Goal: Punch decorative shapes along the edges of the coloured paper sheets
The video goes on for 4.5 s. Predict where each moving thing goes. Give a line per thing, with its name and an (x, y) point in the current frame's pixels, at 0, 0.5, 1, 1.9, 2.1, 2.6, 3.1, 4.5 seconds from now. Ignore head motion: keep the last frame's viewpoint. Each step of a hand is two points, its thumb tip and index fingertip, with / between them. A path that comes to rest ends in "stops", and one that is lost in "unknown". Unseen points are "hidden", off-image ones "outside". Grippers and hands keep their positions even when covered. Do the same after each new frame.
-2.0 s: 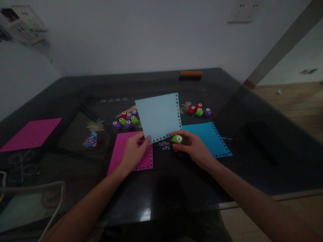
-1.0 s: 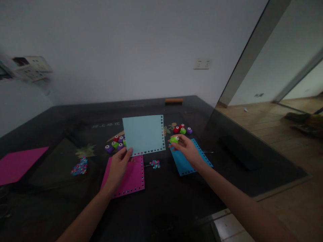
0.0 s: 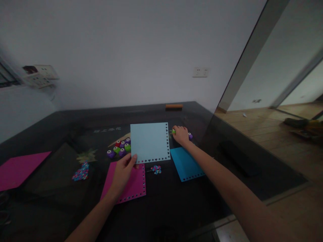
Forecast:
light blue punched paper sheet: (150, 143) (151, 143) (151, 143) (169, 155) (169, 155) (170, 157) (174, 154) (191, 158)
left hand: (138, 155)/(137, 164) (139, 156)/(137, 164) (139, 157)/(138, 164) (156, 168)/(158, 175) (155, 168)/(155, 177) (157, 170)/(157, 181) (156, 171)/(157, 182) (174, 179)/(177, 172)
right hand: (174, 132)/(174, 130) (174, 134)/(173, 130) (180, 132)/(180, 126) (182, 156)/(180, 156) (182, 157)/(181, 156) (184, 155)/(184, 155) (187, 153)/(187, 152) (201, 153)/(201, 150)

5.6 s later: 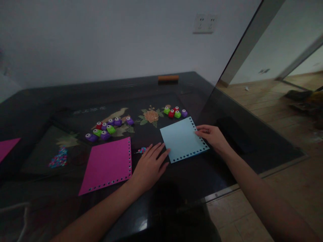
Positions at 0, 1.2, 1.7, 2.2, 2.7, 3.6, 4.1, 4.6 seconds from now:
left hand: (166, 162)/(170, 150) (166, 163)/(170, 151) (166, 162)/(170, 151) (166, 163)/(170, 149) (121, 145)/(126, 137) (97, 153)/(99, 145) (104, 159)/(103, 143) (104, 159)/(104, 144)
right hand: (194, 133)/(194, 130) (197, 134)/(195, 131) (197, 134)/(195, 131) (198, 133)/(195, 131) (197, 130)/(200, 131) (131, 138)/(131, 138) (125, 149)/(125, 137) (125, 148)/(124, 138)

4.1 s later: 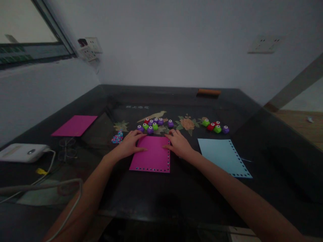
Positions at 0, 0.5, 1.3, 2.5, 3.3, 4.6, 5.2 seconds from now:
magenta punched paper sheet: (151, 153) (151, 153) (153, 152) (150, 147) (189, 139) (200, 135) (199, 135)
left hand: (147, 149)/(147, 136) (147, 149)/(148, 137) (148, 149)/(147, 137) (143, 133)/(140, 135) (173, 146)/(170, 151) (181, 145)/(179, 151) (180, 145)/(178, 153)
right hand: (164, 146)/(164, 136) (164, 146)/(164, 136) (165, 145)/(166, 141) (165, 140)/(166, 142) (198, 141)/(196, 141) (201, 149)/(203, 154) (202, 150)/(203, 154)

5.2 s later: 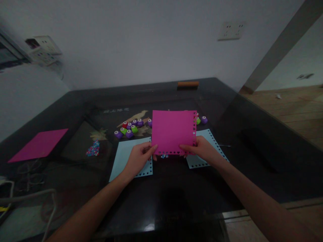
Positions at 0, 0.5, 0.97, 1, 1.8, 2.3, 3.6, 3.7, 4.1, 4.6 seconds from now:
magenta punched paper sheet: (174, 132) (174, 132) (178, 128) (178, 128) (181, 124) (185, 121) (191, 122) stops
purple craft punch: (150, 123) (150, 123) (150, 123) (150, 123) (150, 123) (150, 122) (159, 148) stops
left hand: (158, 146)/(157, 154) (158, 146)/(157, 155) (147, 138)/(149, 144) (146, 137)/(148, 143) (153, 125)/(150, 121) (153, 126)/(151, 121) (162, 150)/(161, 142) stops
right hand: (179, 147)/(181, 151) (178, 146)/(182, 149) (181, 142)/(183, 146) (182, 141)/(183, 146) (185, 138)/(186, 143) (188, 135)/(189, 138) (187, 139)/(187, 143) stops

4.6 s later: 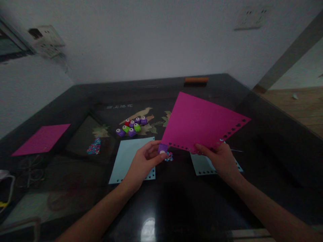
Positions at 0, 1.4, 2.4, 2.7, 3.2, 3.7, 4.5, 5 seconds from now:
magenta punched paper sheet: (199, 124) (192, 129) (191, 131) stops
right hand: (195, 145)/(193, 146) (192, 148)/(189, 149) stops

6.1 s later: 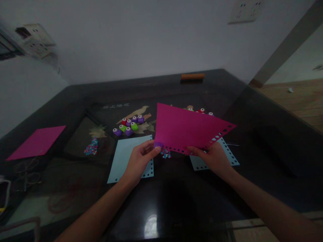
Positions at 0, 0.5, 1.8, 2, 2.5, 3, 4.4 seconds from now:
magenta punched paper sheet: (187, 129) (186, 129) (187, 127) (187, 127) (191, 123) stops
purple craft punch: (158, 146) (157, 146) (160, 147) (160, 147) (162, 149) (162, 156) (161, 159)
left hand: (161, 147)/(162, 142) (161, 147)/(162, 142) (163, 148)/(164, 142) (163, 148)/(165, 142) (166, 152)/(166, 144) (166, 161)/(169, 153) (156, 165)/(171, 153)

